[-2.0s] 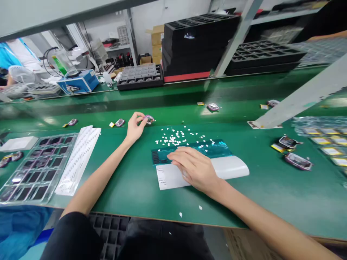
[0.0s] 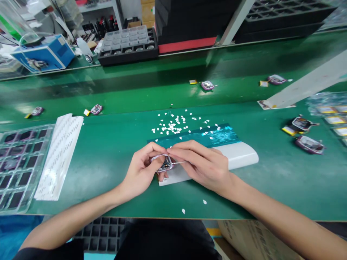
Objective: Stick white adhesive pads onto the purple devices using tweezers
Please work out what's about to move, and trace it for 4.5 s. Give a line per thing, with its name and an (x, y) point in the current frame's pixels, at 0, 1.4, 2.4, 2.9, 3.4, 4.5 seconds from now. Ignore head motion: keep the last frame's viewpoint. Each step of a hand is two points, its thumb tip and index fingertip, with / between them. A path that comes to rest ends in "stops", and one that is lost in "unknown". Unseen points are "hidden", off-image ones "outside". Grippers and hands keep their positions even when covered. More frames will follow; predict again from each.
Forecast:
purple device with yellow battery: (163, 163) (162, 158) (150, 159) (149, 162) (148, 161) (148, 160)
metal tweezers: (178, 163) (171, 171) (203, 152) (183, 143) (181, 145) (180, 145)
white adhesive pad backing sheet: (209, 162) (209, 162) (209, 162) (209, 162) (212, 172) (207, 159)
left hand: (169, 156)/(167, 158) (164, 158)/(170, 145) (162, 163)/(161, 168) (161, 165)/(149, 167) (160, 163)/(148, 166) (158, 161)/(148, 166)
right hand: (178, 153)/(167, 152) (180, 156)/(167, 151) (190, 143)/(182, 155) (170, 137)/(172, 155) (168, 142)/(172, 157) (170, 141)/(169, 156)

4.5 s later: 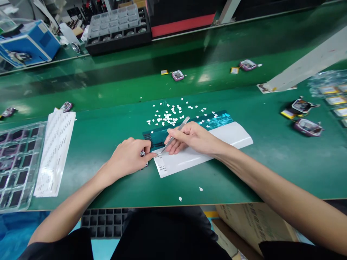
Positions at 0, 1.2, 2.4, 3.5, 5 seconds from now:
purple device with yellow battery: (144, 152) (161, 145) (159, 143) (160, 153) (146, 129)
metal tweezers: (175, 135) (188, 127) (199, 130) (179, 134) (195, 171)
left hand: (154, 153)/(144, 159) (168, 152)/(163, 141) (160, 142)/(158, 138) (157, 152)/(159, 153) (149, 132)/(145, 134)
right hand: (164, 132)/(165, 147) (175, 123)/(169, 141) (186, 128)/(172, 138) (168, 138)/(170, 148) (169, 154)/(164, 151)

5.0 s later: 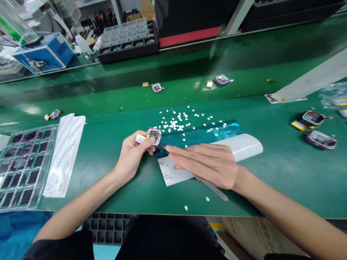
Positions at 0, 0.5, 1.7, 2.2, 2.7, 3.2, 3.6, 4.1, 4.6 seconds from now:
purple device with yellow battery: (154, 136) (153, 139) (156, 140) (113, 105) (94, 108) stops
purple device with yellow battery: (157, 87) (157, 87) (157, 87) (157, 87) (157, 87) (157, 87) (157, 87) (157, 87) (123, 95)
metal tweezers: (203, 181) (197, 180) (201, 176) (187, 136) (227, 176) (220, 167) (226, 179) (250, 192) (253, 197)
left hand: (157, 138)/(153, 140) (158, 141)/(147, 148) (165, 143)/(158, 140) (118, 113)/(117, 108) (169, 167)/(178, 158) (167, 164)/(171, 161) (149, 136)/(151, 133) (140, 103)/(136, 95) (133, 88)/(130, 83)
right hand: (176, 162)/(172, 159) (173, 162)/(166, 160) (177, 162)/(166, 158) (182, 142)/(170, 137) (209, 179)/(209, 163) (204, 172)/(203, 156) (226, 175)/(230, 152) (235, 182)/(262, 165) (240, 190)/(244, 169)

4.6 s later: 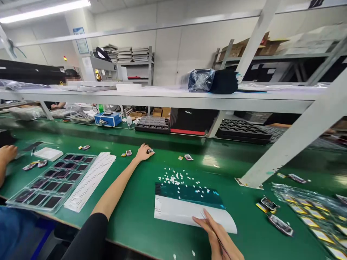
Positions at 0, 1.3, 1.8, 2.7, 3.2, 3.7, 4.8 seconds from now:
purple device with yellow battery: (150, 151) (164, 183) stops
metal tweezers: (214, 231) (177, 205) (176, 212) (181, 206) (182, 205) (183, 203) (176, 206)
left hand: (153, 148)/(152, 145) (163, 192)/(166, 187) (163, 191)/(166, 189) (166, 195)/(168, 191) (166, 194)/(169, 190) stops
right hand: (209, 230)/(205, 207) (171, 194)/(168, 188) (173, 199)/(166, 194) (173, 192)/(169, 188) (174, 192)/(169, 188) (172, 191)/(168, 188) (176, 196)/(169, 185)

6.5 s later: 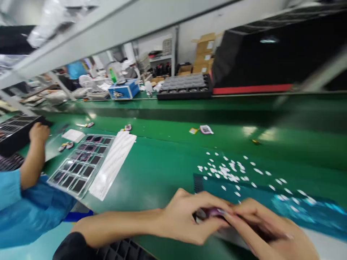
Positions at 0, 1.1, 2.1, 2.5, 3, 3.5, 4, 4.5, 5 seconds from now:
purple device with yellow battery: (213, 214) (212, 198) (198, 211) (200, 202) (217, 207) (218, 209) (217, 210) (202, 180) (213, 208)
metal tweezers: hidden outside (238, 199) (261, 193) (275, 209) (271, 205) (275, 211) (264, 199) (245, 206)
left hand: (227, 221)/(231, 211) (221, 204)/(222, 203) (194, 208)/(199, 213) (199, 201)/(204, 205) (225, 221)/(229, 200) (225, 223)/(230, 203) (224, 223)/(230, 206) (203, 183)/(208, 179) (211, 206)/(215, 205)

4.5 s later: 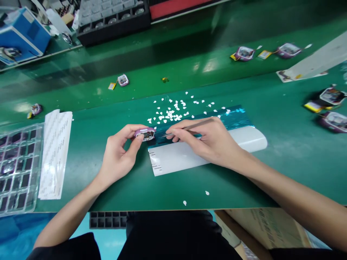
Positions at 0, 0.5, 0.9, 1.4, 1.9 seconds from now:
purple device with yellow battery: (145, 134) (161, 153) (161, 151) (145, 131) (141, 135)
metal tweezers: (191, 127) (182, 139) (186, 149) (195, 170) (184, 180)
left hand: (145, 136)/(151, 131) (158, 153)/(164, 149) (159, 154)/(165, 152) (146, 131)/(148, 136) (145, 135)/(139, 139)
right hand: (174, 131)/(173, 144) (171, 141)/(163, 144) (184, 132)/(165, 134) (181, 154)/(160, 151) (170, 164)/(155, 159)

